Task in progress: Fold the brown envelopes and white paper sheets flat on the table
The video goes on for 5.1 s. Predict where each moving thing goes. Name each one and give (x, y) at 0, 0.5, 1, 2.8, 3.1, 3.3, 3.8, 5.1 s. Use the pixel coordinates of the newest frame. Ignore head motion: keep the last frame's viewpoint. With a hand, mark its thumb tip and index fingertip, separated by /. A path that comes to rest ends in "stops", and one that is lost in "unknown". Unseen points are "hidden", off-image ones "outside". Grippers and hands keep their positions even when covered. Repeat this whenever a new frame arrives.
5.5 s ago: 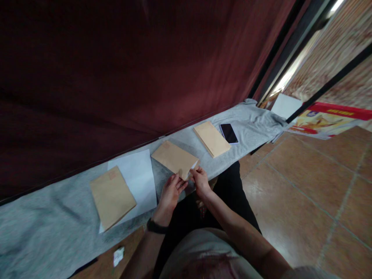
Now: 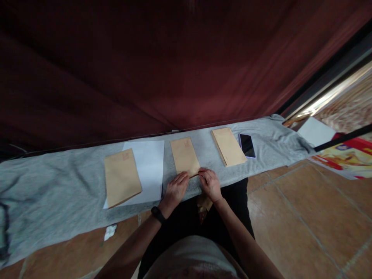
brown paper envelope: (185, 158) (185, 157) (185, 157) (198, 148) (198, 159) stops
left hand: (186, 182)/(191, 178) (185, 180)/(189, 177) (187, 187)/(189, 176) (196, 169)/(195, 161) (194, 182)/(198, 173) (193, 183)/(196, 173) (196, 183)/(197, 173) (206, 163)/(212, 155)
right hand: (200, 177)/(197, 175) (198, 179)/(194, 173) (194, 185)/(191, 174) (202, 168)/(199, 173) (197, 175)/(198, 177) (198, 174)/(198, 176) (201, 172)/(196, 179) (206, 185)/(203, 175)

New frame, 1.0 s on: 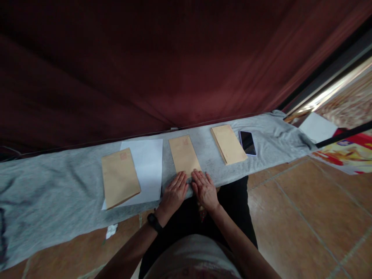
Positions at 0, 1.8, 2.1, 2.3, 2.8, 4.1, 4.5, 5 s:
brown paper envelope: (184, 156) (197, 147) (197, 158) (197, 156) stops
left hand: (186, 187)/(189, 176) (195, 169)/(195, 160) (193, 181)/(197, 172) (193, 182)/(196, 172) (195, 182)/(197, 172) (206, 161)/(212, 153) (208, 178)/(214, 170) (206, 194)/(209, 179)
right hand: (193, 184)/(191, 173) (201, 167)/(199, 173) (196, 175)/(197, 176) (197, 174)/(198, 176) (201, 171)/(196, 178) (206, 184)/(203, 174) (207, 186)/(203, 180) (210, 180)/(204, 172)

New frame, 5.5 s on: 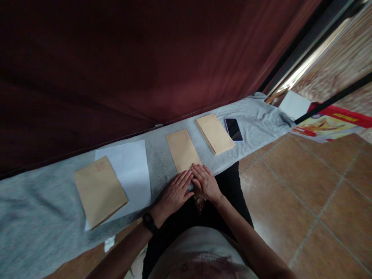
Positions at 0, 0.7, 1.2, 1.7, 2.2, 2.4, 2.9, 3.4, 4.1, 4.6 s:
left hand: (192, 192)/(194, 177) (190, 192)/(188, 179) (190, 192)/(188, 176) (189, 193)/(187, 175) (191, 193)/(187, 175) (191, 193)/(187, 175) (189, 193)/(186, 176) (188, 189)/(187, 176) (194, 150)/(190, 139) (193, 143)/(188, 133)
right hand: (194, 181)/(190, 169) (189, 183)/(184, 170) (186, 160)/(182, 150) (179, 160)/(174, 150) (170, 150)/(167, 141) (169, 146)/(167, 136) (175, 164)/(172, 152) (189, 178)/(186, 165) (193, 181)/(188, 171) (193, 180)/(189, 170)

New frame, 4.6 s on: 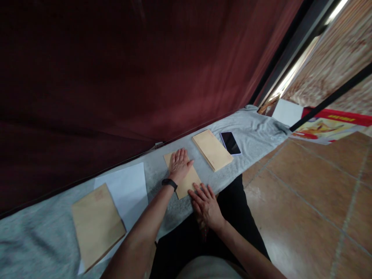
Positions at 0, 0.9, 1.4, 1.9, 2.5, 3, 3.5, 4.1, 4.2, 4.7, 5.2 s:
left hand: (191, 162)/(186, 151) (190, 210)/(189, 193) (191, 212)/(189, 195) (190, 213)/(188, 196) (189, 213)/(188, 197) (188, 213)/(188, 196) (187, 214)/(187, 196) (187, 215)/(186, 197) (186, 215)/(187, 198) (188, 188)/(189, 180) (186, 167)/(185, 157)
right hand: (194, 202)/(188, 191) (202, 203)/(197, 190) (193, 209)/(189, 194) (198, 206)/(191, 193) (194, 190)/(188, 180) (186, 185)/(183, 173) (183, 173)/(184, 162) (182, 178)/(181, 167) (182, 191)/(180, 179) (192, 204)/(187, 194) (192, 203)/(186, 192)

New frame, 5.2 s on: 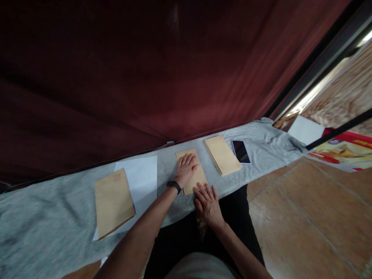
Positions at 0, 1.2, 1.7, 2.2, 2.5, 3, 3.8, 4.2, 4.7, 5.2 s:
left hand: (196, 166)/(196, 157) (200, 169)/(198, 158) (196, 201)/(199, 187) (193, 209)/(195, 193) (195, 211)/(193, 195) (197, 200)/(196, 190) (196, 178)/(191, 166) (205, 173)/(201, 163) (198, 163)/(192, 154) (196, 176)/(197, 166)
right hand: (197, 200)/(193, 189) (197, 200)/(193, 189) (203, 199)/(200, 187) (194, 204)/(191, 190) (202, 196)/(201, 184) (202, 202)/(198, 190) stops

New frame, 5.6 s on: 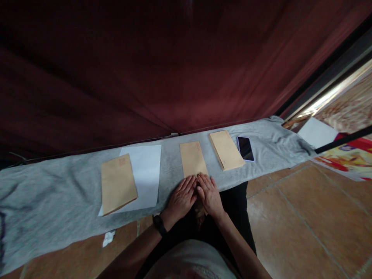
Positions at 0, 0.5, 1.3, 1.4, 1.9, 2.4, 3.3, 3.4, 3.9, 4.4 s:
left hand: (197, 195)/(198, 182) (195, 200)/(195, 184) (198, 198)/(195, 184) (197, 198)/(195, 183) (198, 198)/(196, 183) (198, 198)/(198, 183) (195, 199)/(195, 185) (195, 198)/(195, 185) (202, 172)/(203, 163) (196, 162)/(195, 153)
right hand: (198, 189)/(196, 177) (202, 184)/(204, 172) (206, 178)/(207, 176) (206, 177)/(207, 177) (205, 175)/(207, 173) (205, 175)/(206, 172) (194, 186)/(194, 174) (196, 186)/(197, 174) stops

